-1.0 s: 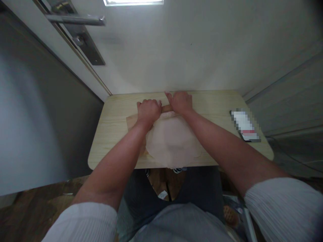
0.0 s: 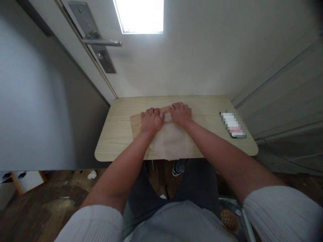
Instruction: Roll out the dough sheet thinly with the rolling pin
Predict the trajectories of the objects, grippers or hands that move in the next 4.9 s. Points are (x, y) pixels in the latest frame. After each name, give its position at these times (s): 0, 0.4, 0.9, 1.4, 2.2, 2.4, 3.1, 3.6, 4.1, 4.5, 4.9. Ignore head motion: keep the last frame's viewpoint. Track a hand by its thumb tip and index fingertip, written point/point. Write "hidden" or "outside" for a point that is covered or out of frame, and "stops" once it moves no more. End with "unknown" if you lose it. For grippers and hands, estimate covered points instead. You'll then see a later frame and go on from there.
left hand: (164, 113)/(159, 112) (162, 109)/(158, 110) (161, 106)/(158, 108) (159, 103)/(157, 107) (164, 111)/(159, 111) (164, 113)/(159, 112) (163, 108)/(158, 109) (160, 105)/(157, 108) (160, 105)/(158, 106) (164, 114)/(162, 111) (166, 118)/(161, 112)
right hand: (171, 107)/(173, 106) (168, 103)/(172, 105) (164, 97)/(171, 103) (162, 94)/(170, 99) (168, 104)/(173, 104) (170, 106)/(174, 106) (167, 102)/(173, 104) (164, 99)/(172, 103) (165, 98)/(172, 99) (172, 108)/(176, 105) (173, 112)/(177, 108)

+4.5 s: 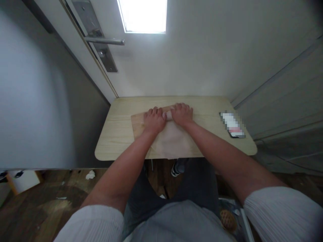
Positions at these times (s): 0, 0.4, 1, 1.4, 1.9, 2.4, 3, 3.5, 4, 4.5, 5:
wooden rolling pin: (169, 118) (169, 120) (166, 113) (166, 111) (169, 116) (171, 125) (172, 126) (169, 118) (167, 114) (165, 111) (165, 110)
left hand: (165, 113)/(163, 110) (166, 117)/(162, 111) (164, 105)/(161, 101) (163, 104)/(161, 103) (167, 111)/(162, 108) (169, 125)/(163, 115) (171, 127)/(164, 117) (167, 115)/(163, 109) (165, 106)/(163, 103) (163, 103)/(162, 105) (161, 101)/(161, 103)
right hand: (173, 108)/(177, 104) (174, 111)/(178, 107) (167, 101)/(173, 98) (165, 98)/(172, 98) (172, 107)/(176, 102) (177, 118)/(182, 111) (177, 120)/(183, 112) (173, 110)/(178, 105) (169, 104)/(173, 101) (166, 99)/(171, 98) (165, 98)/(170, 98)

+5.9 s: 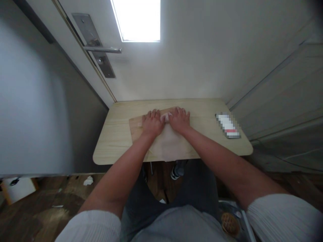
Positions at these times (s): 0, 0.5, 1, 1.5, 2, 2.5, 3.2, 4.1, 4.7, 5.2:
wooden rolling pin: (167, 120) (169, 129) (169, 132) (169, 125) (170, 123) (172, 120) (169, 124) (171, 120) (172, 117) (170, 122)
left hand: (164, 117)/(160, 111) (166, 136)/(164, 126) (165, 135)/(165, 129) (167, 120)/(166, 114) (168, 115)/(169, 111) (172, 109)/(171, 105) (167, 117)/(166, 111) (170, 109)/(169, 105) (173, 104)/(170, 103) (169, 112)/(167, 106)
right hand: (170, 114)/(174, 108) (175, 134)/(181, 123) (174, 123)/(177, 117) (174, 120)/(176, 114) (175, 114)/(176, 109) (177, 108)/(179, 106) (174, 118)/(177, 112) (176, 109)/(178, 107) (178, 104)/(181, 102) (175, 113)/(178, 110)

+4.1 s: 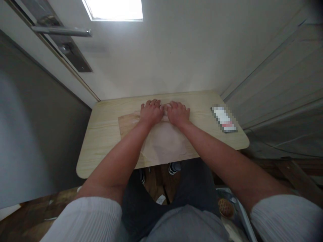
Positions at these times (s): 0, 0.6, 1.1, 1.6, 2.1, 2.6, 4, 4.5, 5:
wooden rolling pin: (165, 118) (165, 115) (164, 120) (161, 125) (161, 118) (163, 113) (161, 123) (162, 117) (162, 113)
left hand: (163, 106)/(161, 102) (165, 100)/(163, 99) (162, 110)/(159, 103) (157, 118)/(155, 112) (158, 108)/(157, 103) (160, 102)/(159, 101) (155, 115)/(153, 110) (156, 107)/(155, 106) (157, 103)/(156, 103)
right hand: (169, 106)/(172, 103) (171, 100)/(174, 98) (169, 111)/(171, 106) (167, 119)/(170, 113) (167, 108)/(171, 104) (167, 99)/(172, 97) (167, 116)/(171, 111) (168, 107)/(171, 106) (166, 101)/(172, 100)

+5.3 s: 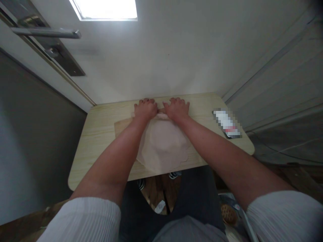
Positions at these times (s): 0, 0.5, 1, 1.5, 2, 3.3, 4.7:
wooden rolling pin: (161, 116) (161, 115) (160, 121) (158, 134) (159, 140) (154, 128) (154, 128)
left hand: (156, 105)/(155, 103) (155, 100)/(153, 102) (154, 112)/(153, 107) (152, 140)/(151, 132) (155, 145)/(149, 133) (147, 121)/(145, 114) (148, 126)/(144, 118)
right hand: (165, 102)/(172, 102) (165, 99)/(171, 99) (166, 112)/(171, 108) (168, 134)/(170, 125) (166, 127)/(168, 118) (157, 105)/(163, 103) (155, 114)/(158, 109)

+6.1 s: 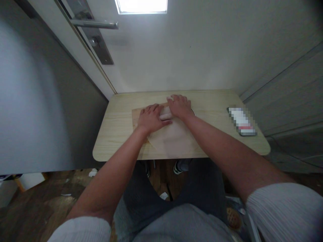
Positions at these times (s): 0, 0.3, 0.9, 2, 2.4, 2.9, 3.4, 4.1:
wooden rolling pin: (166, 116) (168, 119) (170, 127) (163, 111) (165, 112) (168, 117) (166, 116) (163, 110)
left hand: (171, 122)/(163, 107) (173, 125)/(164, 110) (173, 130)/(165, 117) (158, 104)/(157, 99) (159, 108)/(158, 103) (163, 115)/(160, 108) (161, 111)/(159, 106) (158, 104)/(157, 105)
right hand: (168, 100)/(171, 97) (172, 107)/(175, 101) (177, 114)/(179, 107) (164, 93)/(169, 90) (167, 97)/(171, 94) (172, 106)/(174, 101) (169, 102)/(172, 97) (165, 93)/(170, 92)

